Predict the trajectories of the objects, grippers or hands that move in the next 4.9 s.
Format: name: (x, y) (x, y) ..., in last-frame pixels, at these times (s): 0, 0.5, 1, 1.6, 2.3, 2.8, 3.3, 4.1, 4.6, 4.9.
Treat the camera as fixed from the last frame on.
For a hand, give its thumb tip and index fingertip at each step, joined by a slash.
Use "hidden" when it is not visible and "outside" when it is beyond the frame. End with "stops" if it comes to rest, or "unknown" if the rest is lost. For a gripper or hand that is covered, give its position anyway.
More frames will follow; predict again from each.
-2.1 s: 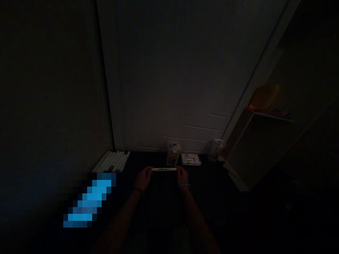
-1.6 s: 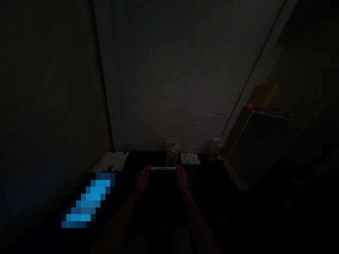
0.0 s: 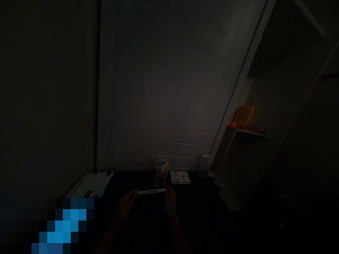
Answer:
white marker pen: (152, 191) (151, 194) (150, 193) (151, 194) (151, 192) (149, 193) (165, 190) (157, 194) stops
left hand: (137, 194)/(139, 192) (140, 195)/(140, 194) (136, 194)/(139, 194) (135, 193)/(139, 193) (137, 193)/(140, 194) (137, 193)/(139, 196) (139, 194)/(139, 202) (141, 196)/(141, 204) (141, 196)/(142, 203) (142, 196)/(142, 200)
right hand: (168, 189)/(164, 190) (166, 191)/(162, 192) (166, 191)/(162, 192) (166, 190)/(163, 192) (167, 190)/(164, 191) (165, 191)/(163, 189) (175, 187)/(170, 190) (172, 188)/(168, 187) (172, 188)/(169, 184) (172, 188)/(169, 184)

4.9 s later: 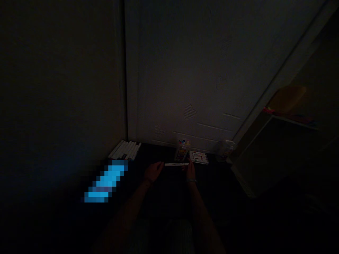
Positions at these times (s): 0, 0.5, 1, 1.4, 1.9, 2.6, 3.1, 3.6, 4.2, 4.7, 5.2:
white marker pen: (176, 164) (175, 165) (187, 163) (200, 132) (193, 133) (185, 144) hidden hidden hidden hidden hidden
clear plastic case full of markers: (182, 150) (182, 150) (182, 150) (182, 150) (182, 150) (182, 150) (182, 150) (182, 151) (178, 153) (172, 161) (173, 159)
left hand: (164, 164)/(165, 168) (164, 163)/(165, 166) (164, 162)/(164, 166) (165, 163)/(165, 166) (165, 163)/(163, 168) (165, 164)/(163, 168) (166, 164)/(163, 169) (166, 164)/(164, 168) (168, 167)/(166, 160) (171, 174)/(168, 164) (171, 174)/(169, 163)
right hand: (191, 163)/(188, 159) (190, 163)/(186, 161) (202, 157)/(198, 156) (214, 124)/(210, 121) (204, 127)/(202, 124) (190, 138)/(186, 135) (187, 142)/(185, 140) (180, 156)/(191, 151) (171, 160)/(184, 151) unknown

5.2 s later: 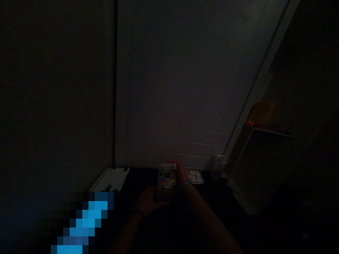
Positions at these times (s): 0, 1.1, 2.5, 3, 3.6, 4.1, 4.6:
left hand: (165, 203)/(162, 188) (165, 202)/(162, 188) (163, 192)/(161, 190) (161, 190)/(162, 182) stops
right hand: (179, 159)/(170, 162) (169, 188)/(165, 173) (168, 193)/(171, 181) (171, 193)/(176, 181) (171, 193)/(172, 182) (168, 195)/(175, 180) (167, 195)/(171, 181)

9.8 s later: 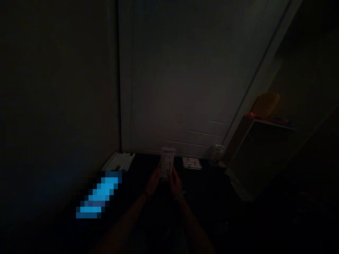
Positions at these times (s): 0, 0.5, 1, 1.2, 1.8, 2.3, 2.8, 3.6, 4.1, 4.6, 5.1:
clear plastic case full of markers: (166, 164) (164, 167) (163, 168) (170, 171) (211, 152) (209, 152) (207, 151) stops
empty clear plastic marker case: (216, 155) (216, 155) (216, 155) (216, 155) (216, 155) (216, 155) (216, 155) (216, 155) (218, 155) (221, 155) (176, 164)
right hand: (171, 174)/(173, 165) (164, 181)/(171, 167) (165, 180)/(170, 168) (172, 183)/(174, 172) (204, 158)/(213, 155) (203, 160)/(212, 157) (202, 159)/(209, 157) (202, 158)/(209, 156) unknown

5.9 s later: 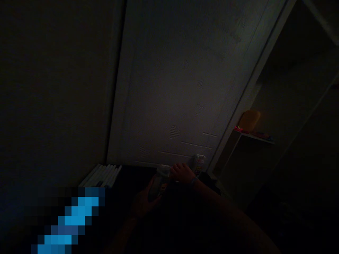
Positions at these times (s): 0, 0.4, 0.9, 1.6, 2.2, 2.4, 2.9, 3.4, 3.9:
empty clear plastic marker case: (160, 183) (160, 184) (159, 185) (162, 189) (165, 187) (167, 189) (164, 186) (164, 178) (161, 168)
left hand: (160, 195)/(155, 177) (160, 197)/(155, 179) (159, 197)/(154, 180) (161, 200)/(157, 181) (163, 201)/(160, 180) (164, 202)/(162, 182) (163, 198)/(161, 181) (152, 192)/(146, 175) (148, 191)/(148, 177)
right hand: (172, 177)/(171, 171) (169, 179)/(170, 171) (167, 178)/(169, 172) (170, 184)/(172, 179) (177, 173)/(173, 169) unknown

